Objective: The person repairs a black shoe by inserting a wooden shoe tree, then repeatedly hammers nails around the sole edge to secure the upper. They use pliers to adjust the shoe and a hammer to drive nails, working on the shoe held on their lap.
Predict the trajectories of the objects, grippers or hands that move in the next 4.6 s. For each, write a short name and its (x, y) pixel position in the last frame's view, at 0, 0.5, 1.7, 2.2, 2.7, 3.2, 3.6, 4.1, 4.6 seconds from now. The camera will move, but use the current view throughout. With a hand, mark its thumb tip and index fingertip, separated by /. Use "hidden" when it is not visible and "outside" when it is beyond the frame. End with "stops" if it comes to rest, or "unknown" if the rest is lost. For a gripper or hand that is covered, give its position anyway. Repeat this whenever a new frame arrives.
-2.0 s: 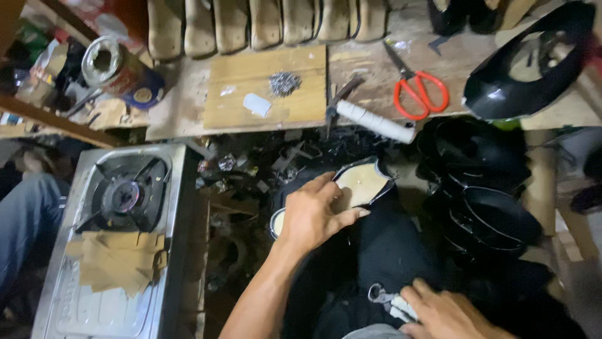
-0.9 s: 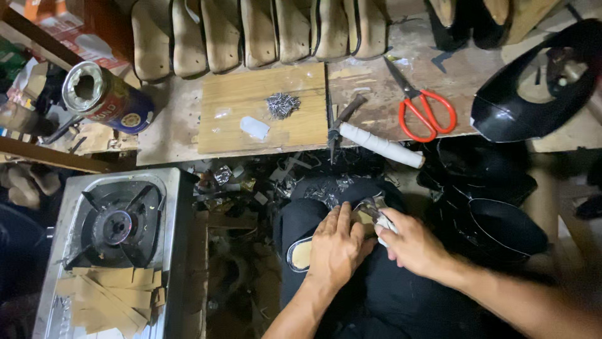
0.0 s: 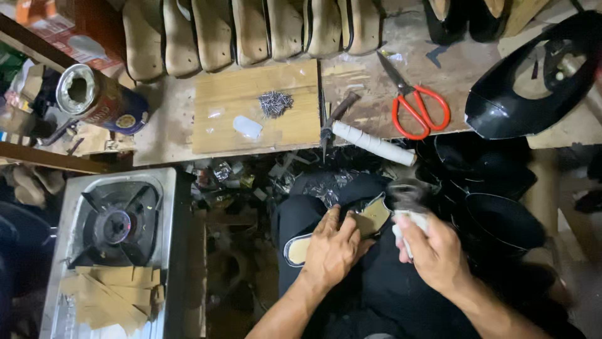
black shoe on a wooden last: (346, 229) (327, 254) (329, 224) (324, 219) (328, 217) (334, 216) (330, 212) (330, 215) (327, 210)
pliers with white-wrapped handles: (408, 217) (417, 230) (337, 274) (320, 256) (324, 258) (341, 253) (340, 244) (349, 255) (336, 247)
left hand: (369, 246)/(355, 229) (392, 242)/(377, 222) (301, 272)/(296, 254) (297, 256)/(290, 240) (296, 251)/(299, 230) (305, 250)/(303, 229) (301, 236)/(301, 221) (304, 242)/(299, 221) (300, 247)/(292, 217)
right hand: (397, 222)/(391, 228) (414, 235)/(404, 236) (339, 289)/(331, 272) (321, 264)/(322, 249) (335, 272)/(333, 250) (345, 266)/(340, 254) (347, 256)/(351, 251) (342, 261)/(343, 252) (337, 251)/(346, 250)

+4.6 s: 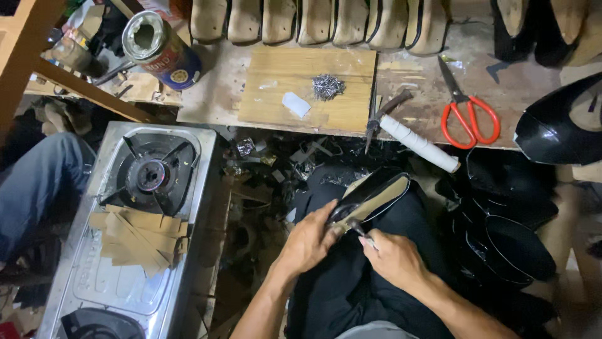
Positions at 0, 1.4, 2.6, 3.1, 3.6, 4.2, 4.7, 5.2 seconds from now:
black shoe on a wooden last: (369, 200) (379, 241) (400, 275) (395, 276) (405, 283) (405, 283) (405, 280) (396, 282)
pliers with white-wrapped handles: (365, 237) (422, 225) (432, 259) (419, 252) (433, 254) (434, 257) (432, 263) (417, 268)
left hand: (337, 230)/(333, 200) (384, 224)/(372, 192) (395, 242)/(394, 216) (391, 234)/(396, 212) (404, 246)/(402, 221) (405, 242)/(403, 222) (403, 243)/(402, 224) (391, 244)/(399, 224)
right hand: (366, 241)/(374, 242) (418, 240)/(407, 221) (427, 267)/(421, 260) (431, 268)/(418, 231) (451, 272)/(432, 236) (444, 277)/(431, 241) (431, 274)/(426, 246) (421, 280)/(419, 243)

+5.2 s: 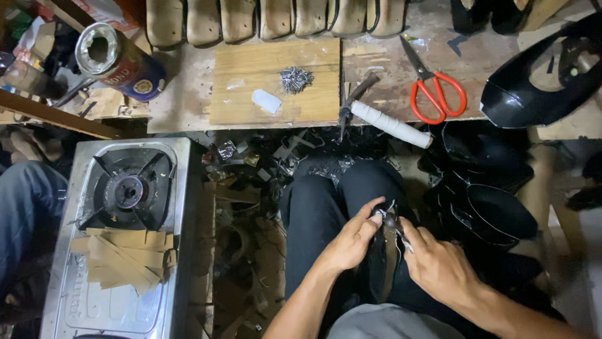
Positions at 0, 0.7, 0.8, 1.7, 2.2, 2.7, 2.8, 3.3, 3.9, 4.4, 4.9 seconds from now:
black shoe on a wooden last: (385, 254) (389, 260) (393, 262) (385, 266) (375, 255) (377, 253) (380, 255) (375, 252) (370, 249) (370, 248) (369, 254)
pliers with white-wrapped handles: (402, 237) (416, 253) (424, 257) (411, 261) (395, 247) (395, 240) (394, 240) (427, 288) stops
hammer with white-wrapped handle: (382, 121) (382, 121) (382, 121) (382, 121) (382, 121) (382, 121) (382, 121) (382, 121) (549, 226) (447, 264) (393, 221)
left hand: (375, 219)/(382, 200) (381, 231)/(378, 210) (384, 236)/(381, 212) (375, 232)/(381, 218) (365, 216)/(371, 207) (370, 209)/(373, 200) (366, 210)/(370, 200) (356, 209)/(358, 197) (329, 189)/(368, 191) (327, 191)/(367, 191) (322, 192)/(366, 189)
right hand: (409, 250)/(403, 215) (412, 261)/(412, 260) (418, 263)/(412, 260) (406, 263)/(403, 246) (395, 248)/(389, 231) (396, 246)/(395, 233) (398, 251)/(395, 232) (390, 178)/(400, 157) (453, 222)/(458, 204) (411, 250)/(404, 236) (395, 244)/(402, 232)

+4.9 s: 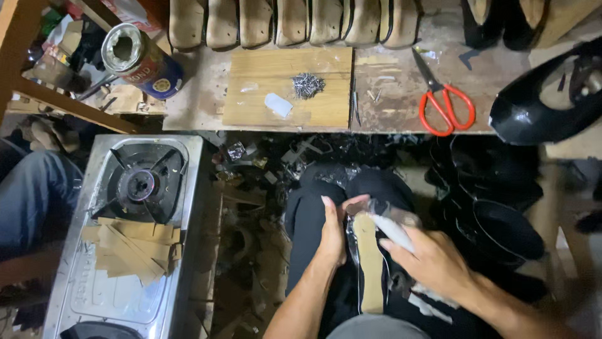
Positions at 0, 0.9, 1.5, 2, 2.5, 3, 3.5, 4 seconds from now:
black shoe on a wooden last: (367, 262) (364, 257) (365, 258) (383, 269) (385, 269) (383, 263) (366, 269) (360, 258)
hammer with white-wrapped handle: (393, 231) (392, 261) (453, 267) (461, 226) (461, 244) (433, 202) (414, 98) (419, 106)
left hand: (325, 198)/(368, 198) (321, 198)/(366, 196) (320, 201)/(363, 197) (377, 241)/(380, 227) (395, 246)/(393, 232) (392, 240)/(382, 215) (364, 229)/(355, 223) (360, 236)/(354, 207)
right hand: (393, 254)/(401, 242) (398, 272)/(402, 244) (412, 257)/(409, 254) (443, 254)/(444, 217) (443, 272)/(448, 239) (432, 225)/(423, 191) (414, 121)/(410, 101) (420, 298)/(413, 276)

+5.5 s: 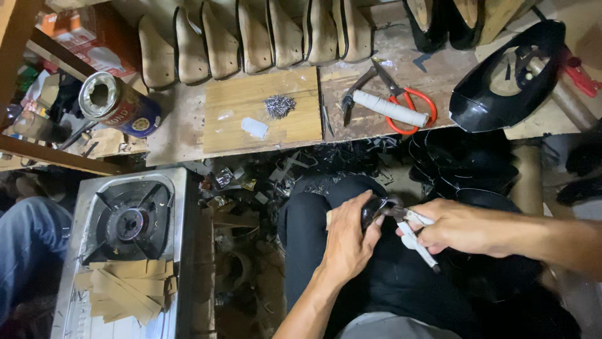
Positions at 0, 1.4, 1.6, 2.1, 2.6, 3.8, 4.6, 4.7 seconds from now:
black shoe on a wooden last: (367, 213) (315, 218) (322, 224) (325, 228) (328, 232) (324, 238) (334, 225) (332, 222)
pliers with white-wrapped handles: (410, 226) (319, 226) (337, 238) (338, 236) (341, 251) (343, 253) (349, 225) (346, 221)
left hand: (378, 222)/(370, 193) (297, 211)/(307, 190) (308, 216)/(315, 201) (321, 230)/(320, 202) (319, 230)/(319, 209) (318, 242)/(318, 214) (336, 234)/(327, 201) (331, 229)/(325, 199)
right hand: (416, 243)/(400, 236) (345, 228)/(329, 200) (349, 239)/(339, 221) (375, 234)/(346, 204) (365, 247)/(344, 220) (363, 253)/(359, 257) (385, 235)/(351, 207) (382, 227)/(351, 202)

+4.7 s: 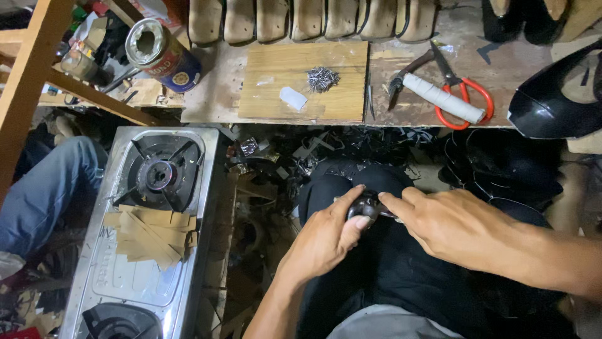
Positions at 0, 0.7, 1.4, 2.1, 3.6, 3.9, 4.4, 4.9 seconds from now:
black shoe on a wooden last: (364, 213) (364, 219) (361, 228) (362, 221) (361, 235) (353, 235) (357, 238) (360, 230)
pliers with white-wrapped handles: (390, 215) (382, 226) (388, 252) (377, 232) (379, 257) (367, 260) (383, 270) (383, 260)
left hand: (363, 220)/(360, 187) (352, 217)/(354, 197) (353, 236)/(352, 208) (347, 223)/(352, 201) (351, 246)/(347, 226) (340, 245)/(337, 228) (350, 256)/(346, 233) (349, 246)/(348, 225)
right hand: (415, 227)/(386, 195) (396, 239)/(378, 202) (397, 262)/(376, 266) (388, 244)/(373, 210) (386, 272)/(377, 242) (369, 271)/(361, 246) (387, 276)/(372, 280) (381, 268)/(381, 273)

